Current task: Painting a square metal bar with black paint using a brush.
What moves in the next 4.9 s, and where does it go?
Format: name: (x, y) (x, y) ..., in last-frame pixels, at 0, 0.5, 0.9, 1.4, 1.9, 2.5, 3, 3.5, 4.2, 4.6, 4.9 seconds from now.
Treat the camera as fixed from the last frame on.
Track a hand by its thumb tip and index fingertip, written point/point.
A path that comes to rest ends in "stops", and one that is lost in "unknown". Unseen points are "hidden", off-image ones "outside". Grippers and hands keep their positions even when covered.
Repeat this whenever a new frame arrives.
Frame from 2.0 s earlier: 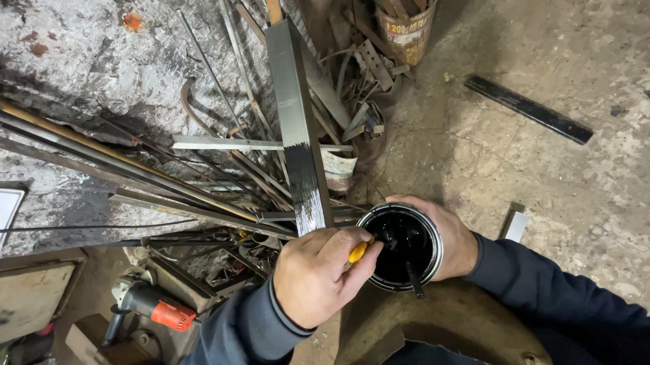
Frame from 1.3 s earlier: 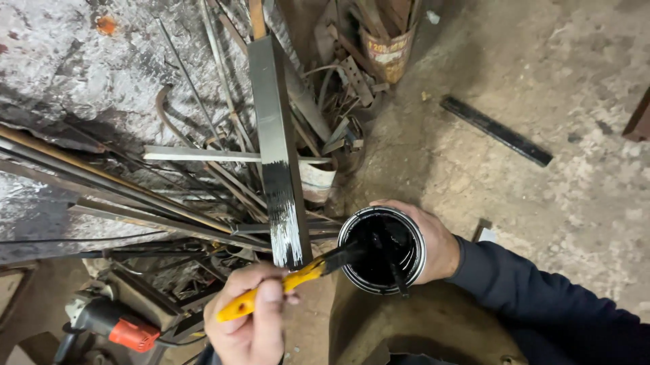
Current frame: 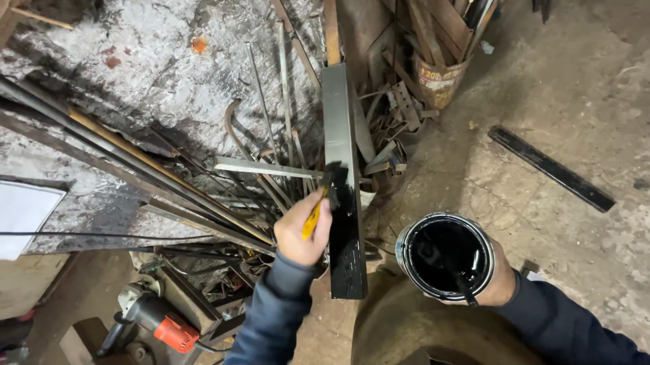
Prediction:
yellow-handled paintbrush: (321, 200) (324, 209) (320, 203) (329, 227) (334, 206) (335, 238) (329, 209) (322, 186) (315, 194) (318, 188) (311, 287)
left hand: (324, 203)/(320, 191) (328, 216)/(324, 204) (324, 203)/(320, 191) (335, 223)/(331, 212) (342, 206)/(337, 195) (341, 237)/(337, 229) (337, 203)/(333, 194) (326, 185)/(323, 175) (320, 196)/(318, 191) (322, 193)/(319, 182) (321, 277)/(318, 269)

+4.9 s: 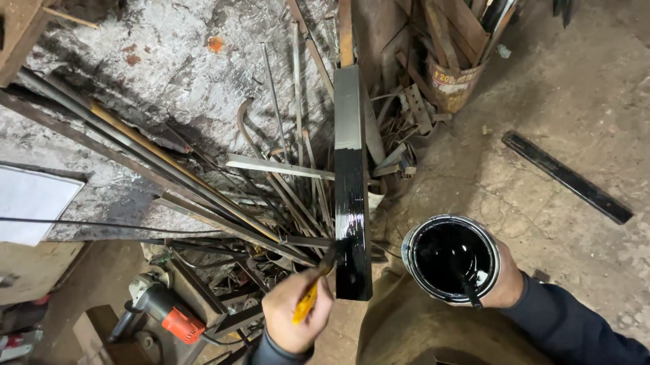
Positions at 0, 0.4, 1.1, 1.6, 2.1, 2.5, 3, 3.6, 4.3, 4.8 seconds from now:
yellow-handled paintbrush: (316, 284) (339, 168) (340, 324) (421, 274) (418, 267) (417, 267) (325, 268) (328, 166) (322, 190) (320, 184)
open can of black paint with stir stick: (452, 259) (461, 262) (438, 272) (435, 276) (436, 276) (437, 275) (429, 250) (454, 253) (463, 256) (461, 255)
left hand: (326, 274)/(324, 266) (345, 170)/(340, 159) (324, 351)/(321, 324) (429, 283)/(417, 270) (428, 269)/(414, 258) (428, 269)/(414, 260) (298, 274)/(300, 267) (330, 168)/(325, 157) (324, 192)/(321, 183) (323, 183)/(319, 173)
right hand: (450, 299)/(450, 230) (450, 297)/(453, 232) (434, 302)/(442, 227) (431, 302)/(444, 231) (431, 301)/(445, 229) (430, 300)/(446, 228) (428, 285)/(439, 211) (447, 289)/(462, 221) (453, 290)/(467, 224) (454, 294)/(467, 225)

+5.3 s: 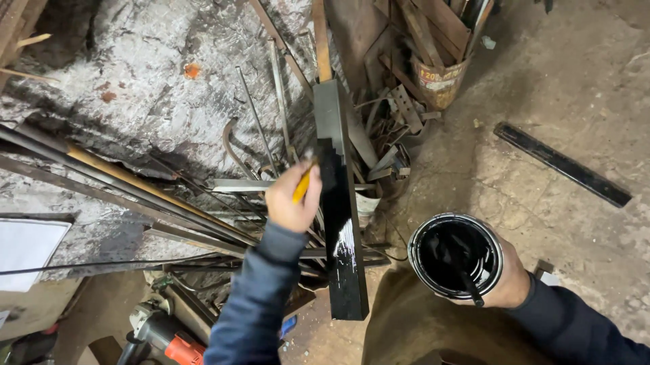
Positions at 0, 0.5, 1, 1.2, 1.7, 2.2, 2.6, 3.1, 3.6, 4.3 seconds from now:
yellow-handled paintbrush: (310, 171) (319, 163) (321, 164) (325, 212) (316, 185) (311, 162) (310, 158) (317, 140) (324, 161) (309, 148)
left hand: (315, 170)/(311, 161) (324, 167)/(319, 155) (328, 162)/(321, 155) (333, 209)/(329, 198) (320, 180)/(315, 174) (315, 160)/(311, 150) (314, 157)/(308, 148) (322, 141)/(316, 132) (331, 157)/(326, 149) (313, 149)/(308, 140)

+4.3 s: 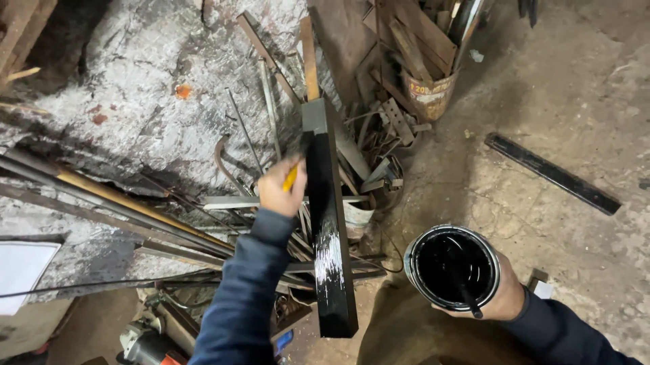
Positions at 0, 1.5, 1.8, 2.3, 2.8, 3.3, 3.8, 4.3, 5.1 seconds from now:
yellow-handled paintbrush: (298, 165) (310, 147) (323, 273) (290, 354) (383, 335) (390, 306) (390, 298) (389, 296) (311, 306)
open can of black paint with stir stick: (453, 268) (458, 267) (452, 262) (415, 284) (417, 295) (414, 302) (412, 300) (412, 300) (405, 283)
left hand: (301, 167)/(297, 158) (317, 144)/(312, 138) (332, 269)/(331, 266) outside/(260, 350) (397, 336)/(380, 326) (399, 304)/(385, 297) (399, 296)/(385, 289) (398, 295)/(384, 286) (275, 301)/(291, 304)
right hand: (441, 306)/(444, 242) (443, 305)/(446, 245) (439, 300)/(441, 239) (423, 322)/(417, 240) (415, 315)/(411, 261) (416, 330)/(412, 256) (412, 330)/(408, 254) (414, 330)/(408, 255) (406, 317)/(403, 246)

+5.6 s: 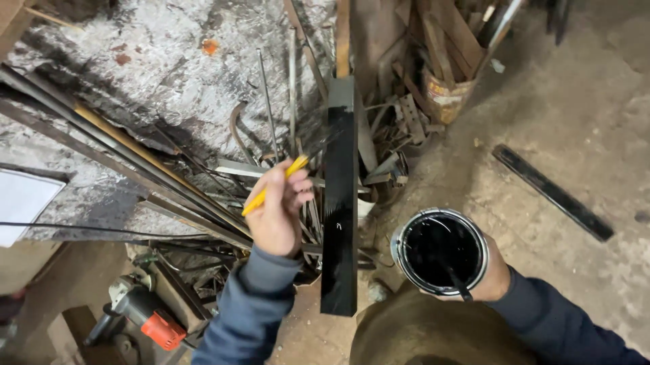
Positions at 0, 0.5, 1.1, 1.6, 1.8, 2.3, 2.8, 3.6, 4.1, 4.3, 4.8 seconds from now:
yellow-handled paintbrush: (295, 167) (326, 123) (328, 141) (326, 143) (327, 115) (329, 110) (325, 113) (321, 116) (330, 123) (324, 148) (327, 114)
open can of black paint with stir stick: (441, 250) (481, 210) (497, 196) (494, 191) (492, 189) (489, 189) (490, 189) (487, 190) (488, 189) (485, 190) (482, 192)
left hand: (269, 175)/(284, 164) (327, 121)/(324, 113) (333, 137)/(328, 129) (330, 142)/(325, 133) (331, 116)/(327, 109) (332, 109)/(327, 104) (329, 112)/(324, 105) (327, 116)/(322, 110) (335, 124)/(329, 114) (327, 147)/(323, 140) (330, 114)/(325, 108)
right hand: (436, 293)/(434, 222) (471, 247)/(467, 197) (476, 234)/(479, 178) (473, 232)/(471, 179) (472, 229)/(473, 175) (475, 229)/(474, 183) (476, 228)/(474, 184) (476, 227)/(473, 187) (477, 224)/(474, 180) (477, 227)/(473, 182) (472, 227)/(473, 180)

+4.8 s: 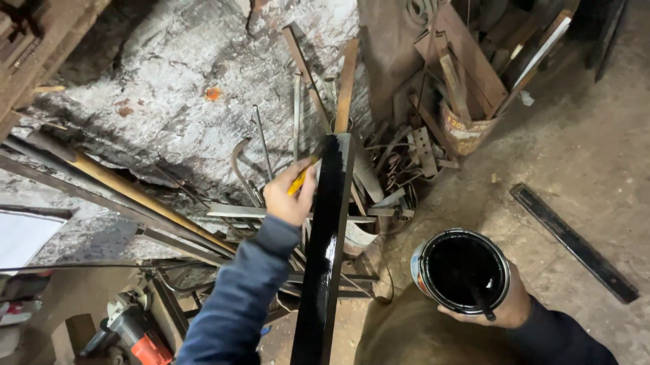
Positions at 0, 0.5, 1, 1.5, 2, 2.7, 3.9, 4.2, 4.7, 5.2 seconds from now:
yellow-handled paintbrush: (309, 168) (320, 160) (325, 152) (323, 173) (324, 167) (318, 191) (315, 246) (312, 204) (320, 189) (307, 255)
open can of black paint with stir stick: (462, 271) (468, 271) (468, 267) (471, 270) (464, 274) (461, 279) (460, 295) (455, 300) stops
left hand: (311, 169)/(309, 160) (325, 159)/(323, 151) (328, 156)/(326, 148) (328, 170)/(325, 161) (327, 171)/(323, 160) (321, 192)/(320, 181) (318, 253)/(316, 236) (317, 207)/(315, 194) (324, 193)/(321, 181) (311, 256)/(310, 247)
right hand: (446, 308)/(455, 255) (451, 309)/(460, 258) (452, 304)/(462, 252) (453, 308)/(462, 255) (448, 311)/(460, 256) (443, 315)/(456, 260) (439, 329)/(452, 274) (436, 335)/(448, 280) (437, 338)/(454, 283) (434, 338)/(449, 281)

